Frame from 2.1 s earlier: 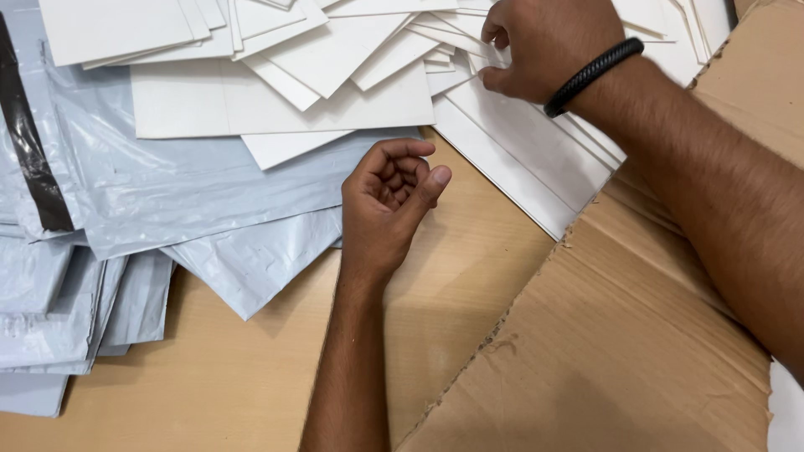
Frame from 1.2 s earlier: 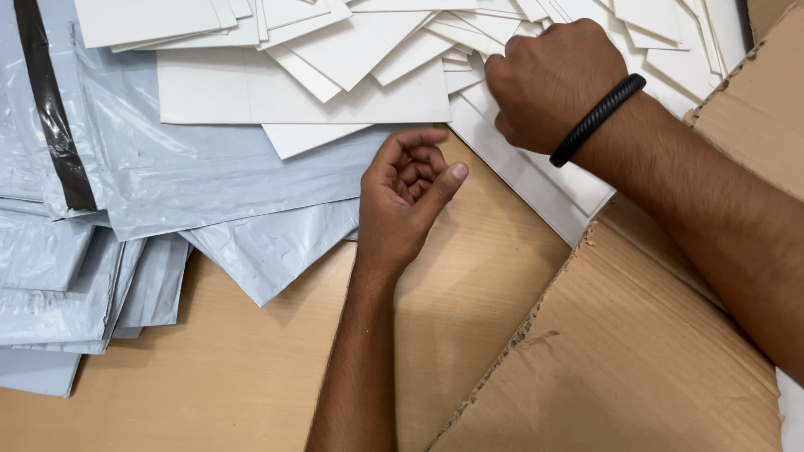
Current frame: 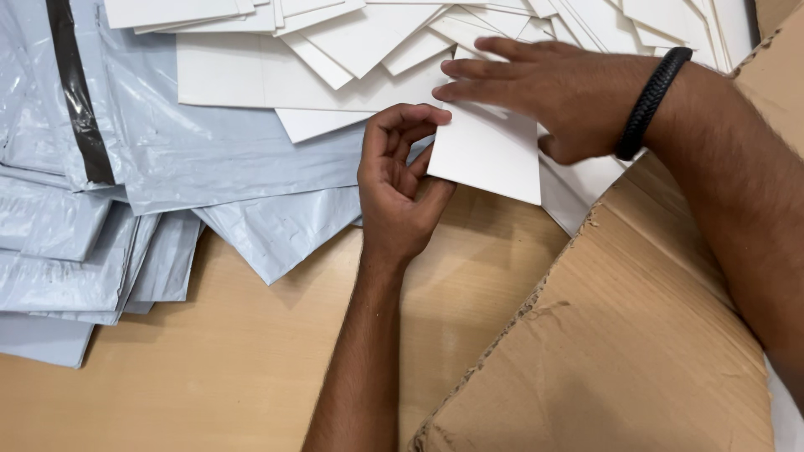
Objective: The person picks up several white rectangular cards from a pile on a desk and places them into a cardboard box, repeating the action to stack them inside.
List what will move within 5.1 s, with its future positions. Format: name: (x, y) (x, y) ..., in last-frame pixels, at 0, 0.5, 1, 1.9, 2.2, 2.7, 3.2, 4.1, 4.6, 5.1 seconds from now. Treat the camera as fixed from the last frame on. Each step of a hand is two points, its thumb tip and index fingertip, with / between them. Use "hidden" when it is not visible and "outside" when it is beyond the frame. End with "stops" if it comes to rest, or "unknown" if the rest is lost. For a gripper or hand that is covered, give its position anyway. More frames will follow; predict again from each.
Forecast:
stack of white cards: (490, 138) (389, 176) (394, 157) (410, 155) (438, 167) (422, 150) (361, 149) (361, 171) (355, 164) (346, 166)
left hand: (454, 168)/(424, 114) (501, 195)/(414, 93) (486, 186)/(381, 88) (498, 200)/(415, 90) (482, 224)/(448, 110) (434, 185)/(399, 94) (455, 185)/(372, 80) (463, 170)/(375, 100) (469, 168)/(383, 97) (449, 166)/(369, 89)
right hand: (554, 130)/(439, 87) (444, 222)/(436, 181) (497, 102)/(505, 50) (587, 141)/(584, 122) (616, 169)/(605, 157) (603, 193)/(567, 173) (524, 123)/(497, 62) (372, 63)/(373, 47) (451, 141)/(482, 92) (403, 210)/(388, 152)

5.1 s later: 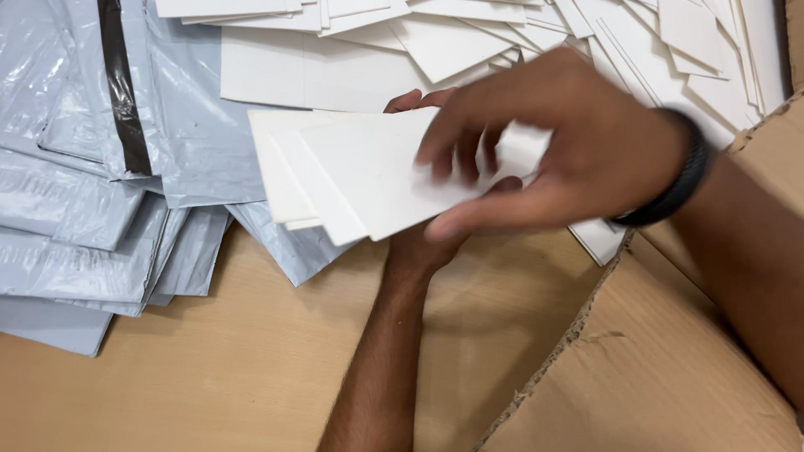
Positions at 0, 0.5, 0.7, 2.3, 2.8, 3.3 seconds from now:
stack of white cards: (396, 169) (404, 157) (403, 159) hidden outside (784, 434)
left hand: (498, 177)/(419, 93) (486, 170)/(400, 93) (483, 167)/(391, 96) (512, 186)/(468, 106) outside outside
right hand: (458, 220)/(446, 159) (527, 207)/(490, 105) (531, 127)/(538, 56) unknown

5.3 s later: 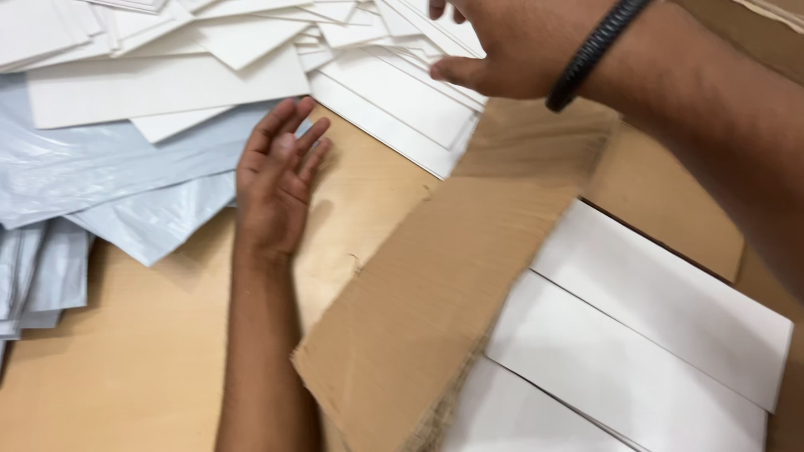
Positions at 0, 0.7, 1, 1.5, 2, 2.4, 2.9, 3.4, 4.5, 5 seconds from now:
stack of white cards: hidden (412, 26) (412, 26) (377, 27) (292, 128) (268, 144) (241, 148) (248, 146) hidden (676, 266)
left hand: (291, 135)/(291, 102) (308, 136)/(316, 110) (314, 135)/(319, 111) (311, 140)/(317, 114) (325, 158)/(301, 116) (302, 143)/(221, 102) (294, 143)/(207, 101) (321, 161)/(239, 98) (346, 171)/(317, 129) (345, 133)/(334, 108)
right hand: (437, 70)/(447, 13) (432, 78)/(446, 20) (433, 66)/(461, 35) (408, 79)/(411, 39) (347, 131)/(343, 112) (324, 67)/(337, 39) (332, 61)/(348, 58) (346, 156)/(289, 78) unknown

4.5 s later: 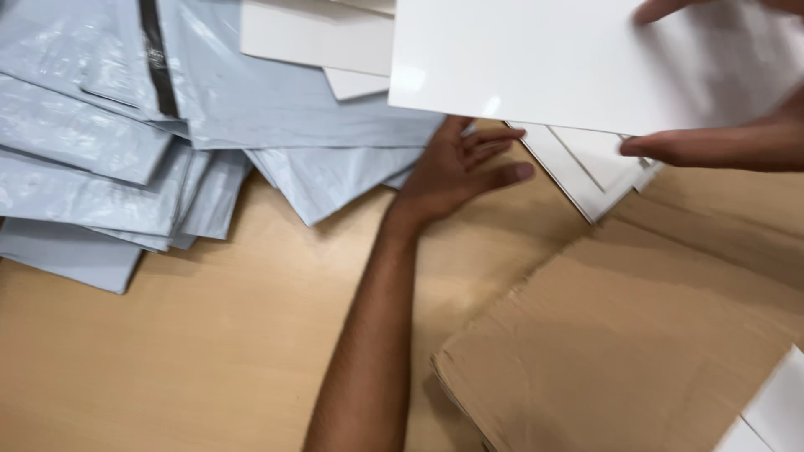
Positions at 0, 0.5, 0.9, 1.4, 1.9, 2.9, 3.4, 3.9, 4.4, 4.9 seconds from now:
stack of white cards: (320, 35) hidden hidden hidden hidden (377, 37) (396, 74) (413, 91) (424, 117) (414, 109)
left hand: (527, 172)/(485, 107) (669, 171)/(673, 138) outside outside outside (485, 105)/(492, 125) (489, 111)/(468, 96) (500, 119)/(426, 74) (516, 146)/(449, 88) (523, 151)/(492, 128)

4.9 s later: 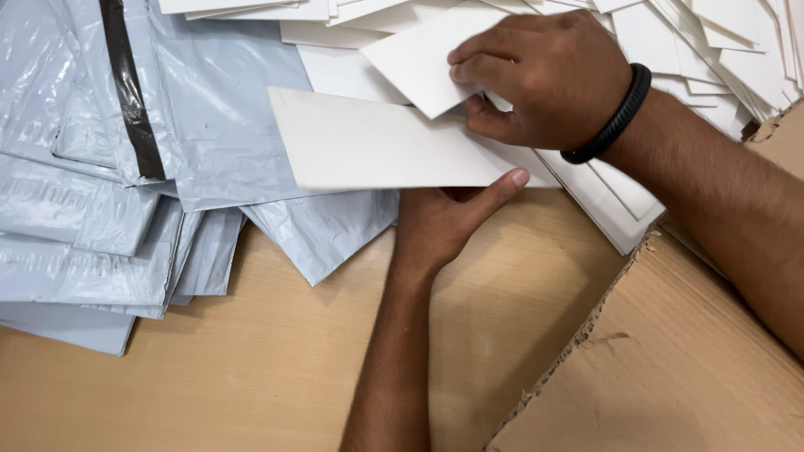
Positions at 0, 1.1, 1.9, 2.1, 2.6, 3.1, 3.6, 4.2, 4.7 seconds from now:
stack of white cards: (402, 144) (369, 182) (376, 166) (386, 160) (406, 159) (399, 185) (386, 179) (402, 168) (404, 186)
left hand: (524, 183)/(489, 152) (508, 179)/(433, 109) (513, 188)/(458, 119) (517, 187)/(465, 121) (516, 182)/(472, 125) (526, 195)/(431, 110) (526, 210)/(485, 150) (522, 185)/(480, 145) (524, 188)/(450, 106)
right hand: (462, 101)/(470, 77) (490, 60)/(502, 34) (505, 104)/(497, 56) (512, 79)/(498, 37) (571, 153)/(563, 129) (529, 103)/(525, 70) (490, 91)/(491, 59) (516, 168)/(502, 132) (523, 102)/(521, 78)

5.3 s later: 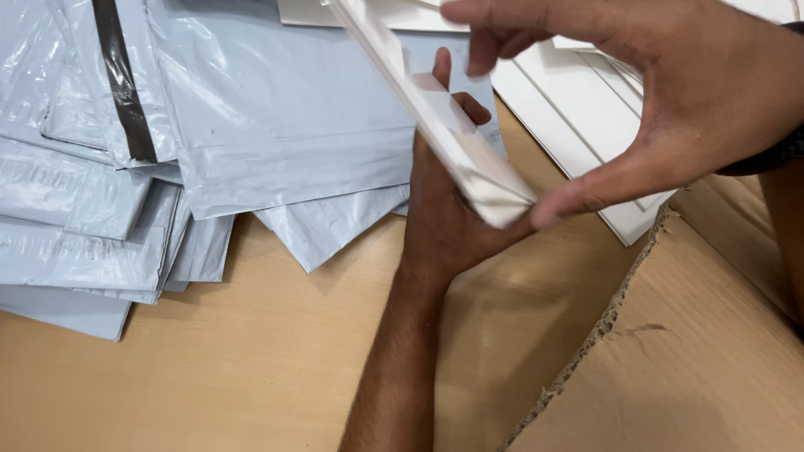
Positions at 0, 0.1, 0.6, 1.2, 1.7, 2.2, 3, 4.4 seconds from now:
stack of white cards: (440, 126) (517, 118) (454, 136) outside outside outside outside outside
left hand: (565, 212)/(452, 86) (576, 216)/(466, 81) (565, 214)/(500, 93) (538, 165)/(496, 79) outside outside outside outside/(799, 167)
right hand: (552, 222)/(457, 24) (554, 237)/(450, 40) (544, 217)/(461, 64) outside outside outside outside (751, 289)/outside

